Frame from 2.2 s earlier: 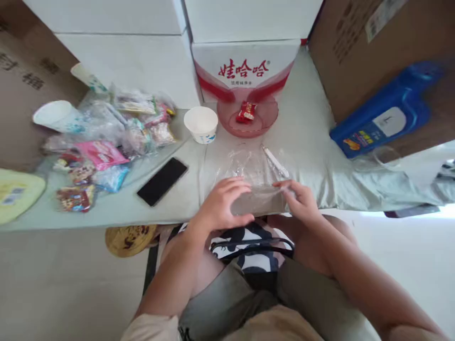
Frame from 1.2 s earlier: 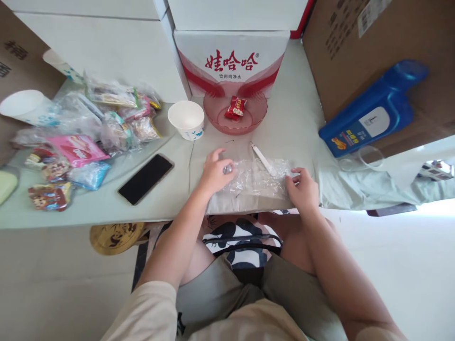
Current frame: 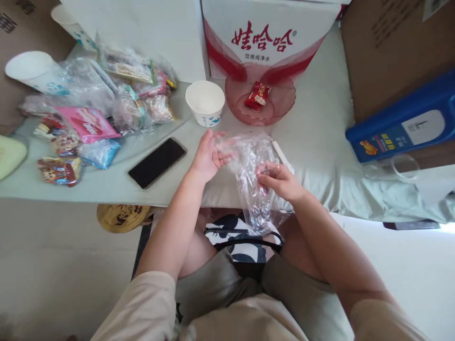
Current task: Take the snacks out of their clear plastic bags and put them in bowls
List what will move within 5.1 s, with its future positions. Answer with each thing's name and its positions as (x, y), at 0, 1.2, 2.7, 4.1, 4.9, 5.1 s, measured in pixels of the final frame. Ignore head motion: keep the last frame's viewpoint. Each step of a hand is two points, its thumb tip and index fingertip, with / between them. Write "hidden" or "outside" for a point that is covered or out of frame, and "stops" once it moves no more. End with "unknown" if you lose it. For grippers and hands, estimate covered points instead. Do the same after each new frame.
empty clear plastic bag: (255, 178) (257, 169) (232, 152) hidden hidden hidden
clear plastic bag of the green snack: (128, 108) (128, 108) (128, 108) (168, 66) (247, 156) (250, 147)
green snack packet: hidden hidden hidden (161, 87) (246, 155) (251, 148)
white utility knife: (282, 155) (282, 155) hidden hidden (282, 151) (284, 147)
left hand: (221, 126)/(233, 138) (253, 160)/(245, 150) (227, 152)/(228, 146) (219, 153)/(220, 159) (244, 154)/(230, 131) (253, 156)/(237, 127)
right hand: (254, 176)/(256, 178) (267, 162)/(277, 145) (237, 159)/(245, 150) (165, 86)/(160, 47) (291, 159)/(288, 158) (297, 156)/(288, 159)

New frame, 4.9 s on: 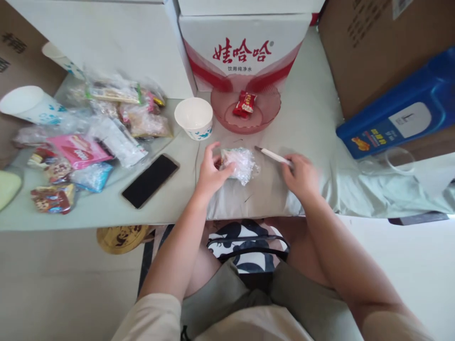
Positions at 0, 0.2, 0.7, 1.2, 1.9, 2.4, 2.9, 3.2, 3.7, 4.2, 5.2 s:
clear plastic bag of the green snack: (240, 165) (242, 156) (233, 152) (246, 167) (251, 168) (238, 180) (238, 193) (241, 191) (240, 178) (245, 185) (247, 185)
green snack packet: (238, 165) (241, 158) (234, 153) (246, 170) (249, 170) (245, 175) (246, 175) (246, 176) (254, 178) (271, 166) (268, 99)
white utility knife: (274, 156) (275, 153) (281, 159) (290, 158) stops
left hand: (236, 164)/(220, 143) (245, 165)/(226, 138) (236, 163)/(226, 144) (231, 158)/(228, 160) (229, 168)/(228, 166) (233, 214)/(238, 216) (229, 175)/(230, 174) (230, 170)/(228, 175) (231, 165)/(225, 170) (225, 170)/(222, 174) (219, 167)/(221, 171)
right hand: (284, 164)/(282, 163) (288, 162)/(280, 164) (293, 165)/(286, 163) (261, 176)/(260, 153) (274, 171)/(270, 158) (264, 191)/(244, 175) (258, 192)/(248, 184) (259, 186)/(255, 186) (260, 192)/(255, 168) (278, 172)/(277, 160) (261, 75)/(265, 78)

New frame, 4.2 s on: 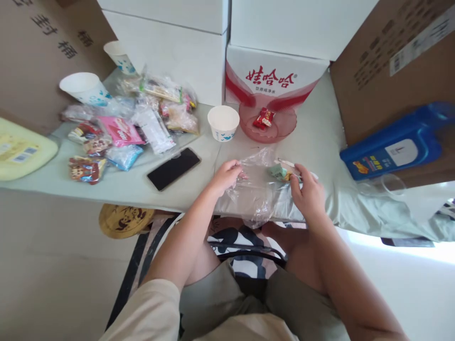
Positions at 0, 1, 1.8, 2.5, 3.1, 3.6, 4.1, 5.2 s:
clear plastic bag of the green snack: (256, 186) (254, 184) (259, 183) (279, 179) (268, 188) (259, 207) (261, 176) (261, 178)
green snack packet: (281, 173) (287, 116) stops
left hand: (244, 167)/(241, 170) (238, 164)/(240, 168) (224, 165)/(223, 163) (253, 173)/(248, 179) (240, 169)/(238, 162) (254, 182)/(255, 169) (256, 170)/(255, 168) (255, 174)/(252, 155)
right hand: (290, 176)/(289, 166) (287, 97)/(289, 99) (296, 202)/(293, 203) (308, 198)/(306, 196) (300, 191)/(305, 181) (268, 204)/(267, 185) (271, 168)/(270, 166) (272, 177)/(273, 168)

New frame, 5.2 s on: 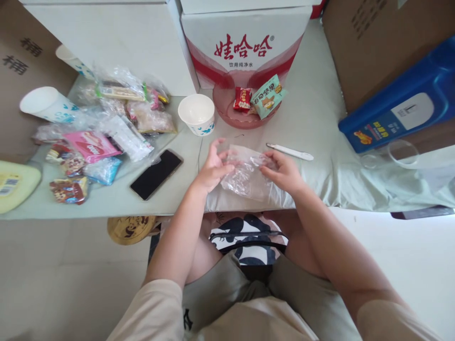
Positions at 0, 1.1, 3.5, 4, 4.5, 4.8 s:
clear plastic bag of the green snack: (246, 172) (260, 155) hidden hidden hidden hidden
clear plastic bag of the white snack: (128, 137) (128, 137) (116, 144) (103, 145) (197, 128) (221, 154)
white snack packet: (129, 139) (129, 139) (118, 145) (107, 147) (198, 129) (222, 156)
left hand: (237, 169)/(232, 148) (230, 156)/(218, 151) unknown
right hand: (258, 168)/(259, 158) (272, 159)/(277, 159) (132, 154)/(127, 136) (130, 156)/(131, 149) (196, 155)/(207, 151) (242, 164)/(236, 160)

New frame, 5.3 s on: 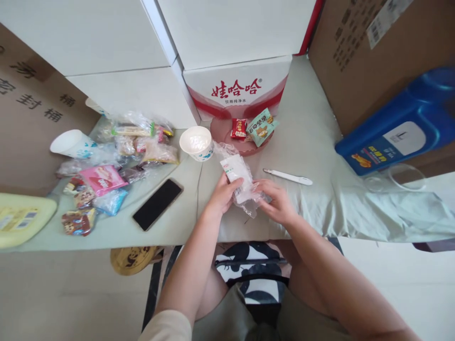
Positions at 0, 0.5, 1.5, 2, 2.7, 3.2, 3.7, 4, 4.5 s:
clear plastic bag of the white snack: (238, 177) (245, 169) (241, 176) (245, 187) (231, 177) (231, 176) (243, 189) (252, 190) (240, 201)
white snack packet: (238, 177) (245, 174) (241, 176) (244, 187) (231, 177) (231, 175) (242, 189) (253, 190) (248, 197)
white utility knife: (289, 177) (289, 177) (289, 177) (289, 177) (248, 179) (273, 174) (290, 170) stops
left hand: (245, 180)/(238, 170) (255, 200)/(248, 175) (251, 187)/(242, 168) (254, 185)/(249, 175) (237, 179)/(228, 171) (231, 174)/(211, 163) (222, 179)/(214, 168) (222, 182)/(220, 171) (226, 188)/(224, 191)
right hand: (252, 196)/(249, 197) (251, 184)/(257, 187) (244, 190)/(240, 184) (253, 182)/(254, 172) (253, 188)/(248, 184) (280, 182)/(277, 173) (270, 195)/(263, 191) (291, 185)/(286, 173) (268, 212)/(265, 216)

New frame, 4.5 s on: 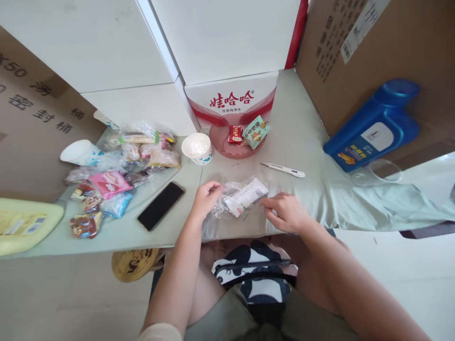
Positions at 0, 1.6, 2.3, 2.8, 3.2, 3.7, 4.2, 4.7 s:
clear plastic bag of the white snack: (238, 199) (225, 210) (241, 203) (248, 189) (239, 191) (249, 196) (248, 202) (250, 201)
white snack packet: (246, 196) (242, 148) (235, 148) stops
left hand: (225, 187)/(224, 191) (208, 184)/(207, 188) (226, 214)/(225, 201) (215, 207)/(221, 206) (210, 196)/(210, 198) (208, 193)/(212, 194) (209, 194)/(211, 194) (212, 192)/(214, 194)
right hand: (264, 207)/(262, 212) (237, 145)/(233, 145) (269, 234)/(251, 216) (291, 208)/(283, 210) (273, 216)/(271, 204) (299, 202)/(302, 209) (286, 201)/(283, 208) (288, 215)/(293, 195)

